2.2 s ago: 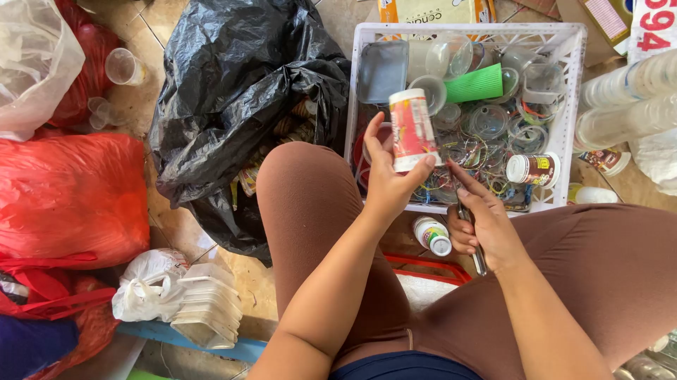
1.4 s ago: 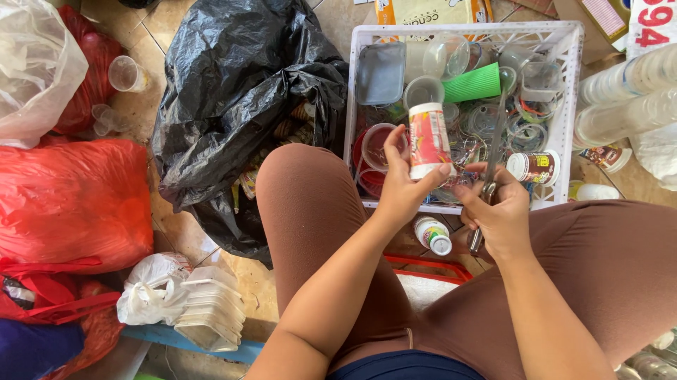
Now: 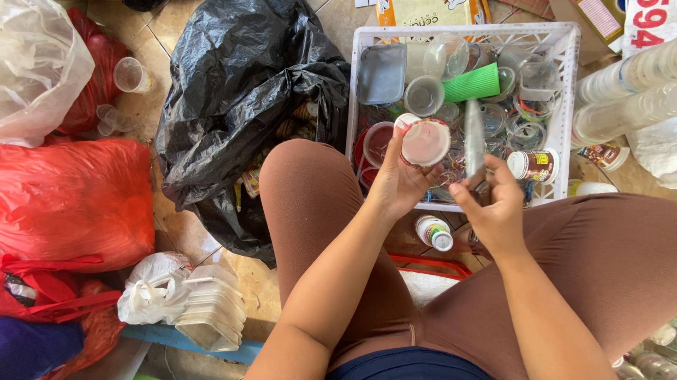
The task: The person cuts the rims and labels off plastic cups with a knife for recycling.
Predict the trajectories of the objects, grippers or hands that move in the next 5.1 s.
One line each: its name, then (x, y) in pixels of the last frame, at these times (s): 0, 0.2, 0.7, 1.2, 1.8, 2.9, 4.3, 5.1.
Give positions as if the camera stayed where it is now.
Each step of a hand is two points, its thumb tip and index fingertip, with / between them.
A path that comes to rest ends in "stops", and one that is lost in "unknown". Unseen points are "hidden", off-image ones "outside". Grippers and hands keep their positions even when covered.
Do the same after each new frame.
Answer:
red and white labelled plastic cup: (423, 140) (411, 133) (424, 139) (418, 132) (415, 131) (462, 167) (463, 168) (470, 174)
steel knife: (474, 164) (466, 172) (486, 205) (466, 161) (453, 165) (522, 146) (520, 150) (545, 173)
left hand: (391, 123)/(422, 135) (377, 121)/(410, 128) (392, 123)/(423, 133) (387, 123)/(415, 127) (404, 130)/(402, 130) (472, 170)/(434, 164) (463, 172)/(444, 166) (464, 175)/(447, 165)
right hand: (457, 184)/(474, 155) (452, 192)/(492, 139) (491, 175)/(477, 144) (469, 175)/(474, 145) (461, 183)/(457, 170) (486, 170)/(503, 173) (491, 178)/(502, 164) (512, 172)/(539, 175)

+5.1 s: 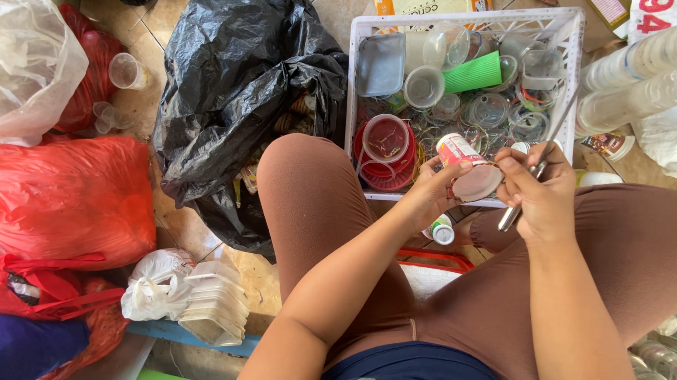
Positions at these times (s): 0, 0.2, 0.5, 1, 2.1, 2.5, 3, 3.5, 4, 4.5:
red and white labelled plastic cup: (467, 166) (467, 165) (463, 158) (420, 135) (385, 118) (380, 118) (391, 119) (395, 120) (380, 118) (380, 116)
steel knife: (542, 164) (541, 166) (542, 162) (540, 171) (438, 170) (435, 176) (437, 170) (433, 162) (430, 180) (431, 177)
left hand: (460, 167)/(443, 157) (460, 168)/(447, 156) (457, 166)/(439, 150) (396, 126)/(419, 123) (373, 119)/(364, 117) (372, 119)/(358, 116) (387, 126)/(363, 119) (391, 130)/(364, 119) (377, 129)/(354, 124) (381, 126)/(354, 122)
right hand: (509, 164)/(535, 166) (512, 162)/(539, 165) (507, 166)/(537, 169) (508, 166)/(539, 163) (451, 187)/(443, 159) (452, 187)/(438, 163) (455, 185)/(442, 161) (449, 179)/(437, 153) (446, 193)/(433, 167) (448, 190)/(436, 164)

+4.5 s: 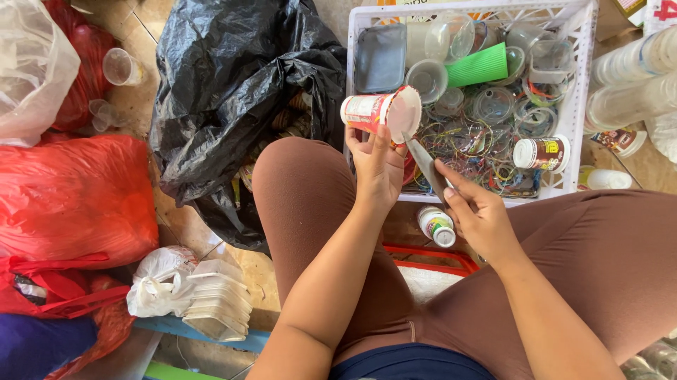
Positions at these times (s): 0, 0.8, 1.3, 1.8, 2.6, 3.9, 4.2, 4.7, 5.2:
red and white labelled plastic cup: (382, 114) (415, 127) (468, 197) (463, 226) (440, 224) (474, 244) stops
steel knife: (434, 177) (498, 149) (570, 142) (571, 135) (565, 136) (555, 188) (559, 191) (541, 184) (541, 140)
yellow and orange labelled plastic cup: hidden hidden hidden hidden hidden (267, 184) (267, 184) (268, 200) (258, 220)
left hand: (382, 126)/(355, 120) (376, 133)/(399, 114) (463, 228)/(457, 161) (443, 242)/(463, 206) (438, 233)/(429, 194) (321, 227)/(314, 214) (284, 207)/(270, 207) (271, 215)/(277, 213) (275, 239)/(266, 233)
right hand: (451, 190)/(439, 164) (486, 168)/(511, 127) (555, 157)/(581, 135) (554, 154)/(579, 132) (560, 151)/(573, 130) (563, 150)/(552, 162) (563, 148)/(557, 158) (539, 149)/(542, 140) (536, 150)/(540, 130)

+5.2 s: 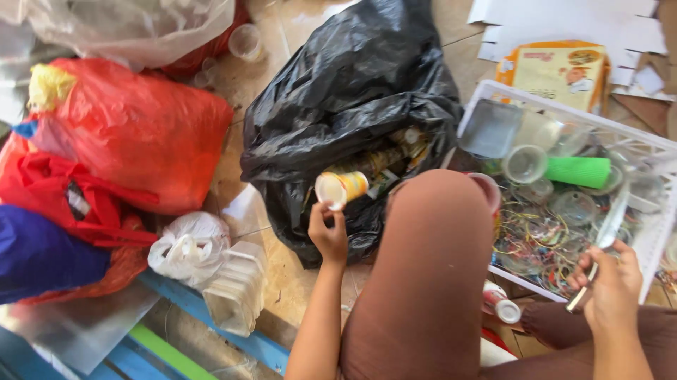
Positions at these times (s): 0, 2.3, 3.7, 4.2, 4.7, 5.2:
steel knife: (603, 243) outside (643, 259) (609, 253) (620, 246) (652, 261)
yellow and orange labelled plastic cup: (341, 188) (658, 258) (613, 255) (580, 259) (590, 256) (603, 260)
right hand: (596, 249)/(605, 234) (666, 268)/outside (613, 263)/(644, 253) (580, 265)/(605, 248) (590, 266)/(613, 245) (608, 277)/(640, 265)

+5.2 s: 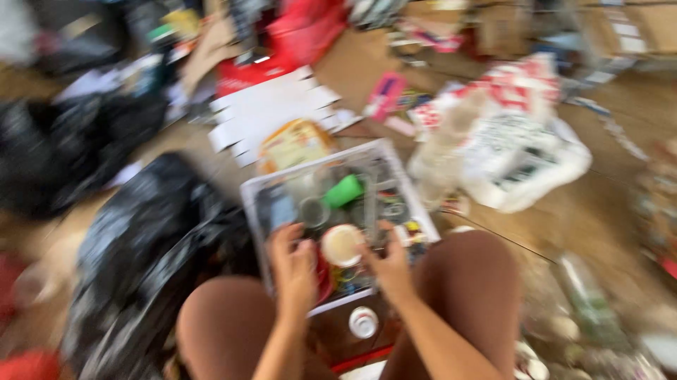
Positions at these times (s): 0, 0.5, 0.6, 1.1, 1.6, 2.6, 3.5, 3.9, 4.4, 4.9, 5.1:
steel knife: (372, 220) (382, 262) (383, 262) (385, 235) (393, 236) (395, 239) (382, 247) (373, 237) (392, 238) (391, 244) (386, 241)
yellow and orange labelled plastic cup: (344, 245) (343, 252) (356, 251) (347, 246) (359, 253) (374, 257) (359, 246) (348, 242) (367, 254) (370, 254) (365, 250)
left hand: (306, 246)/(300, 227) (329, 278)/(319, 224) (363, 303)/(333, 224) (370, 267)/(335, 222) (375, 279)/(351, 228) (375, 289)/(371, 247) (362, 267)/(354, 228) (352, 258)/(340, 219) (373, 279)/(364, 233) (375, 273)/(365, 234) (370, 268)/(359, 229)
right hand: (360, 250)/(376, 224) (365, 249)/(373, 221) (370, 248)/(375, 220) (392, 240)/(381, 239) (397, 237)/(391, 241) (405, 217)/(394, 252) (383, 219)/(382, 258) (380, 223)/(380, 260) (400, 215)/(389, 251) (401, 214)/(387, 251) (393, 213)/(381, 251)

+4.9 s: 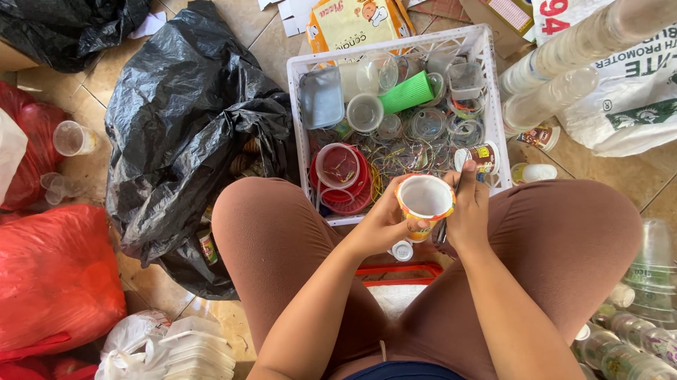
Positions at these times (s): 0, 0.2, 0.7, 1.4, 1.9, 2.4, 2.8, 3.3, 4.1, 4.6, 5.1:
steel knife: (453, 195) (449, 193) (424, 182) (440, 171) (450, 177) (451, 176) (441, 174) (421, 175) (453, 179) (428, 172) (437, 173)
yellow and orange labelled plastic cup: (425, 204) (419, 199) (392, 184) (407, 191) (417, 194) (417, 194) (410, 191) (392, 180) (419, 190) (398, 178) (405, 189)
left hand: (428, 227)/(422, 178) (423, 221)/(415, 172) (392, 197)/(385, 156) (416, 215)/(402, 160) (422, 208)/(412, 165) (421, 208)/(412, 165) (410, 202)/(403, 165) (391, 192)/(381, 157) (429, 214)/(411, 166) (416, 197)/(391, 155) (427, 213)/(387, 172)
right hand: (476, 162)/(445, 203) (466, 160)/(439, 202) (435, 169)/(426, 212) (462, 165)/(441, 215) (472, 165)/(445, 210) (471, 161)/(442, 204) (458, 164)/(435, 211) (442, 168)/(429, 217) (465, 158)/(439, 199) (443, 168)/(428, 213) (454, 166)/(436, 212)

